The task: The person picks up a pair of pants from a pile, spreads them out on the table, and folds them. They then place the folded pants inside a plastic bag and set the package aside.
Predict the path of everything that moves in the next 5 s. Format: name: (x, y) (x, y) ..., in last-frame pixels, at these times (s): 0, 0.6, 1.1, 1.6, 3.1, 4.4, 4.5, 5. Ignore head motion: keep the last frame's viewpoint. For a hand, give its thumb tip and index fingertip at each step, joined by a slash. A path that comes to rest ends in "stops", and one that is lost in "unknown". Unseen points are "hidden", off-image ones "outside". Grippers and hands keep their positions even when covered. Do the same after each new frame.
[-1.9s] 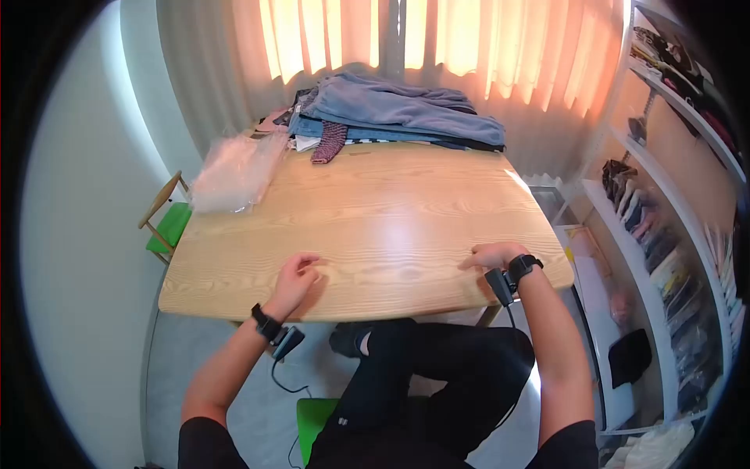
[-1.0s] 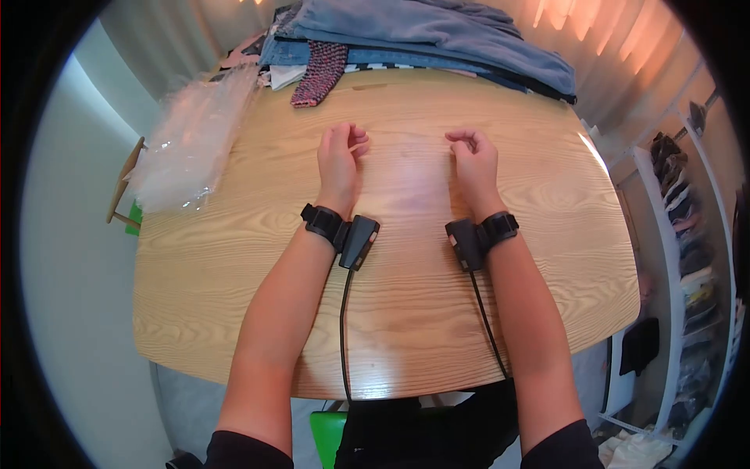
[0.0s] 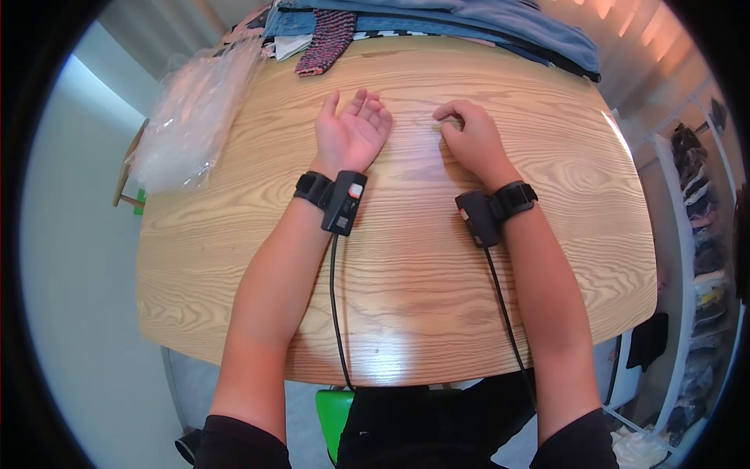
left hand: (341, 89)/(368, 92) (399, 101)/(401, 97) (403, 75)/(398, 61) (378, 24)/(393, 23) (380, 27)/(396, 28) (405, 35)/(391, 41) (404, 32)/(392, 39) (403, 31)/(400, 36)
right hand: (446, 123)/(439, 118) (457, 116)/(453, 110) (448, 90)/(451, 75) (469, 34)/(462, 30) unknown

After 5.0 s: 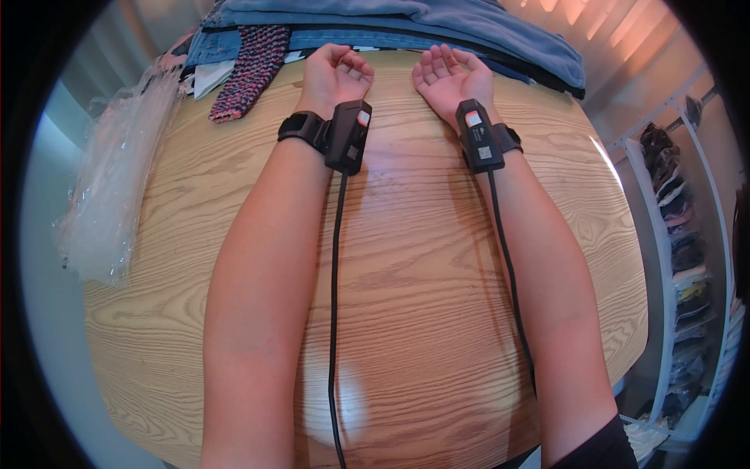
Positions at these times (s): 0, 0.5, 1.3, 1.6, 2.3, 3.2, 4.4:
light blue fleece pants: (396, 8) (396, 8) (396, 8) (396, 8) (396, 8) (401, 18) (380, 23)
right hand: (452, 52)/(444, 49) (452, 51)/(444, 48) (446, 49)/(444, 50) (447, 46)/(437, 44) (431, 25)/(460, 19) (463, 28)/(470, 30) (545, 148)/(535, 139)

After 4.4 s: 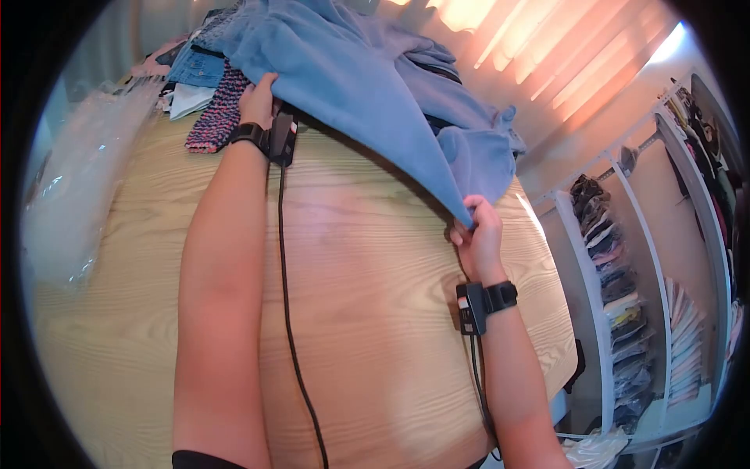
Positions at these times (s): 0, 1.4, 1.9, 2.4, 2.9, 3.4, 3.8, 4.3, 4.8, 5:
light blue fleece pants: (352, 88) (332, 451) (287, 430) (314, 454) (330, 418) (301, 413) (272, 347) (276, 345) (283, 345) (282, 345)
left hand: (273, 68)/(273, 68) outside outside (272, 432)/(257, 366) (386, 349)/(383, 299) (206, 342)/(155, 281) (211, 350)/(141, 271) (170, 291)/(123, 253) (149, 303)/(115, 266) (140, 322)/(108, 285)
right hand: (472, 209)/(465, 202) (523, 405)/(529, 380) (497, 413)/(510, 380) (484, 432)/(499, 401) (487, 428)/(505, 398) (491, 435)/(504, 403) (483, 262)/(451, 236) (512, 230)/(490, 214) (520, 241)/(499, 224) (510, 239)/(487, 214)

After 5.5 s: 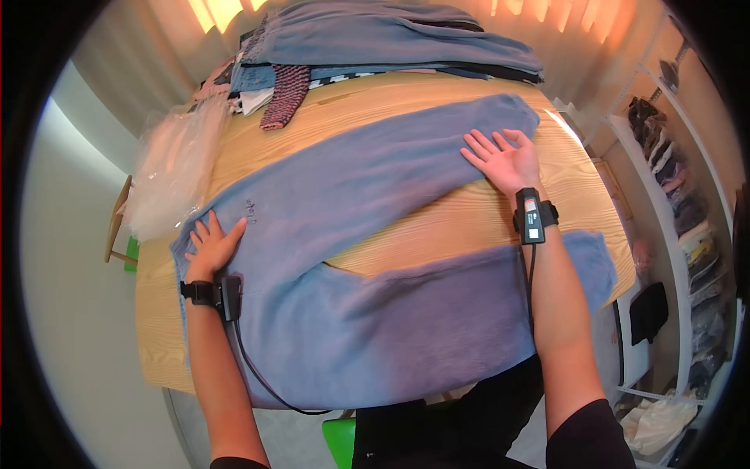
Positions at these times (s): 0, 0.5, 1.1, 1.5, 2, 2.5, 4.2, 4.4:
light blue fleece pants: (340, 244) (334, 256) (343, 259) stops
right hand: (504, 131)/(490, 129) (505, 134)/(498, 132) (522, 133)/(521, 135) stops

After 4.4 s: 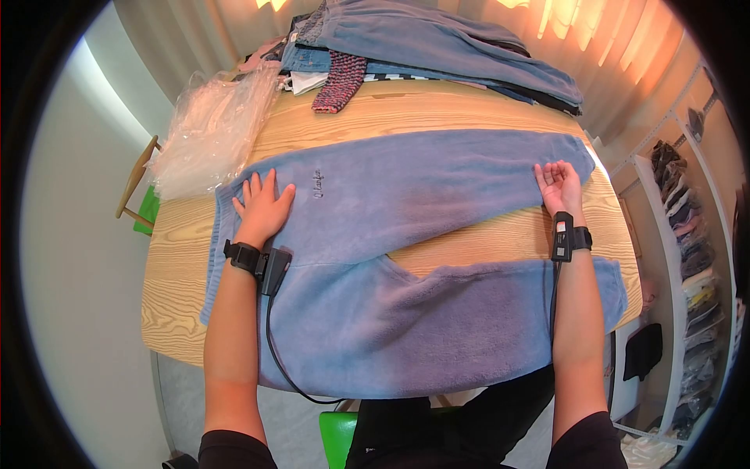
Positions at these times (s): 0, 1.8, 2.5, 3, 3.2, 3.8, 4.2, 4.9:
light blue fleece pants: (380, 246) (380, 246) (380, 246) (380, 246) (380, 246) (380, 283) (393, 334) (412, 298)
right hand: (557, 160)/(559, 165) (558, 161)/(559, 164) (570, 181)/(571, 183) (643, 281)/(644, 267) (628, 339)/(637, 331) (629, 336)/(620, 325) (671, 195)/(660, 192) (581, 260)/(589, 243)

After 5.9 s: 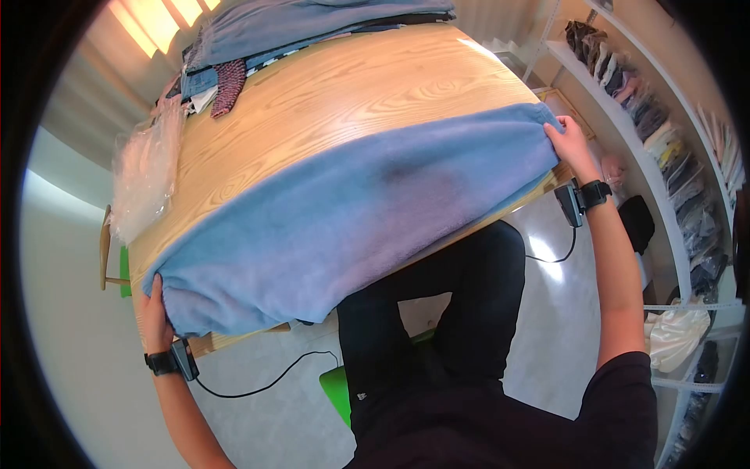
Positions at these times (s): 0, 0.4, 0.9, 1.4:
light blue fleece pants: (357, 217) (358, 216) (364, 216) (335, 208)
left hand: (155, 277)/(161, 268) (157, 276)/(166, 267) (238, 313)/(222, 286) (281, 270)/(265, 246)
right hand: (546, 124)/(553, 121) (552, 112)/(556, 111) (555, 134)/(567, 124) (475, 187)/(472, 153)

